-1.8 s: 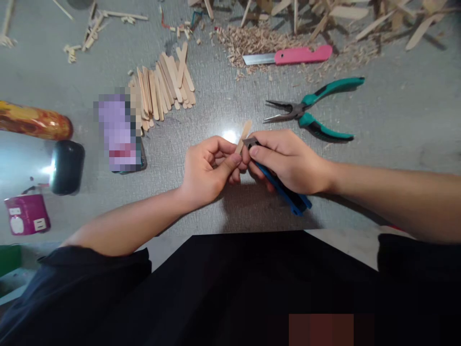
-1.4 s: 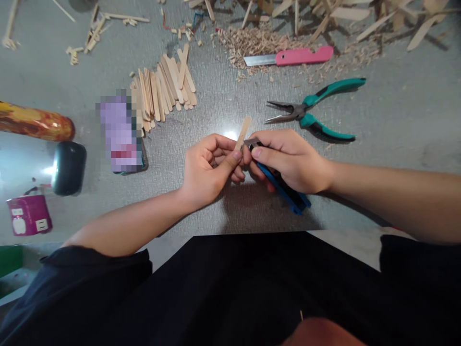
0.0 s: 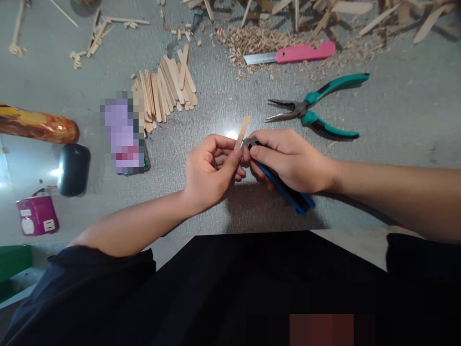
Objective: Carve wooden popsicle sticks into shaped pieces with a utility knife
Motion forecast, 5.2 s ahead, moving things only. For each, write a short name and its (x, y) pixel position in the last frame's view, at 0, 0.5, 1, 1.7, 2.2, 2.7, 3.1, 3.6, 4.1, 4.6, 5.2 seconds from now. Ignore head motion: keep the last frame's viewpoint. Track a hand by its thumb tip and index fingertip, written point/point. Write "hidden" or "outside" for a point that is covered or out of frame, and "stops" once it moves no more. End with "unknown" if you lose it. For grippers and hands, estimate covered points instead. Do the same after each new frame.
left hand: (251, 149)/(238, 150) (254, 152)/(240, 157) (255, 150)/(238, 153) (256, 149)/(239, 152) (253, 153)/(240, 157) (255, 150)/(240, 154) (255, 149)/(237, 152) (251, 152)/(241, 155) (258, 155)/(240, 158) (260, 153)/(236, 155) (256, 156)/(237, 156)

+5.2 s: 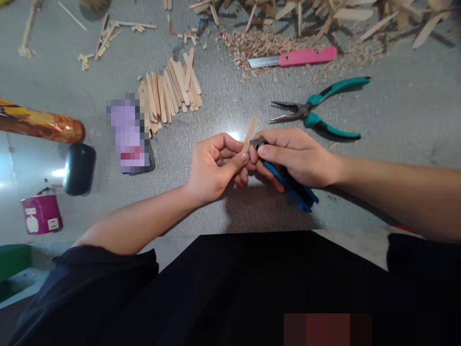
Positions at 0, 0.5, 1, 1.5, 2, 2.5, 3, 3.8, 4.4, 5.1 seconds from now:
left hand: (262, 155)/(242, 156) (260, 148)/(240, 152) (262, 153)/(242, 156) (260, 147)/(241, 152) stops

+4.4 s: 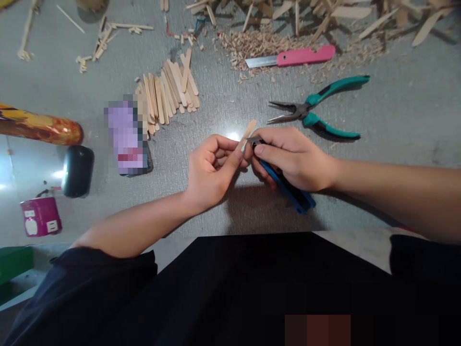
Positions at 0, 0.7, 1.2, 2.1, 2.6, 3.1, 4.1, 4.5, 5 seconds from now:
wooden popsicle stick: (243, 141) (245, 142) (243, 141) (240, 147) (241, 147) (239, 145) (239, 147) (241, 149) (242, 152)
blue utility knife: (281, 178) (284, 179) (281, 178) (282, 180) (287, 180) (282, 179) (279, 179) (280, 178) (288, 186)
left hand: (256, 148)/(241, 152) (257, 149)/(243, 157) (257, 144)/(242, 154) (241, 147)/(242, 155) (240, 147)/(240, 155) (239, 146)/(240, 151) (239, 144)/(240, 156) (241, 150)/(240, 158) (241, 151)/(240, 162)
right hand: (244, 150)/(253, 161) (248, 151)/(254, 163) (251, 148)/(253, 160) (252, 154)/(252, 166) (245, 157)/(250, 167) (248, 152)/(248, 160) (250, 155)/(250, 163) (252, 161)/(257, 168) (252, 159)/(262, 173)

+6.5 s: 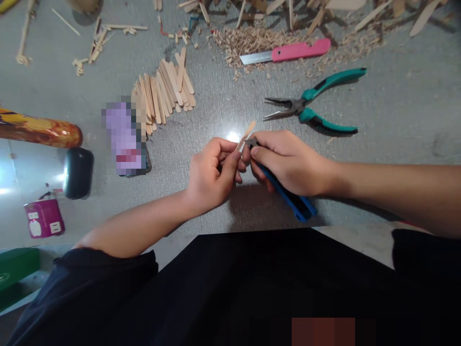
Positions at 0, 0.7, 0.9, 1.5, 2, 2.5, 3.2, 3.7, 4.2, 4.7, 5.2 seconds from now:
left hand: (242, 152)/(240, 155) (247, 147)/(237, 156) (247, 145)/(236, 153) (244, 148)/(239, 152) (250, 149)/(239, 158) (246, 147)/(240, 156) (243, 146)/(238, 153) (245, 151)/(237, 157) (243, 142)/(238, 153) (244, 148)/(237, 159) (244, 143)/(236, 153)

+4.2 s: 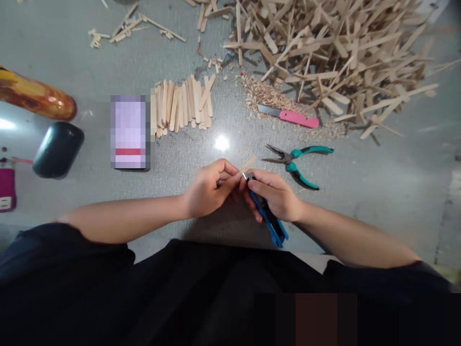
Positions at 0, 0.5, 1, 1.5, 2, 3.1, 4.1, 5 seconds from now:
wooden popsicle stick: (243, 169) (244, 175) (241, 172) (243, 173) (241, 173) (245, 176) stops
blue utility knife: (264, 210) (265, 214) (267, 213) (280, 189) (259, 188) (257, 189) (256, 191) (259, 195)
left hand: (245, 178)/(237, 182) (244, 182)/(235, 186) (247, 181)/(235, 180) (245, 180)/(234, 166) (248, 182)/(234, 175) (249, 186)/(236, 184) (246, 183)/(235, 181) (242, 187)/(234, 187)
right hand: (244, 181)/(243, 191) (246, 180)/(247, 191) (243, 182)/(245, 191) (259, 181)/(257, 177) (241, 184)/(244, 176) (240, 182)/(244, 182) (238, 185)/(244, 187) (238, 185)/(238, 199)

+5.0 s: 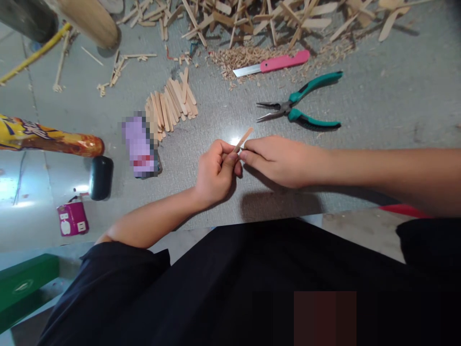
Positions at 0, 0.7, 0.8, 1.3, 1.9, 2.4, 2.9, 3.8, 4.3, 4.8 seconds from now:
blue utility knife: (265, 157) (264, 154) (264, 153) (268, 170) (268, 175) (268, 176) (272, 183) (278, 188) (278, 180) (275, 180)
left hand: (240, 152)/(236, 158) (239, 143)/(234, 153) (239, 142)/(233, 152) (239, 148)/(238, 157) (242, 151)/(237, 162) (243, 154)/(238, 163) (245, 155)/(233, 169) (245, 161)/(238, 172) (241, 155)/(238, 167) (241, 154)/(234, 168)
right hand: (238, 154)/(245, 170) (239, 149)/(249, 156) (237, 148)/(249, 161) (234, 146)/(252, 158) (235, 148)/(250, 161) (238, 150)/(251, 163) (236, 152)/(253, 167) (236, 157)/(254, 171) (237, 153)/(248, 164) (240, 154)/(247, 165)

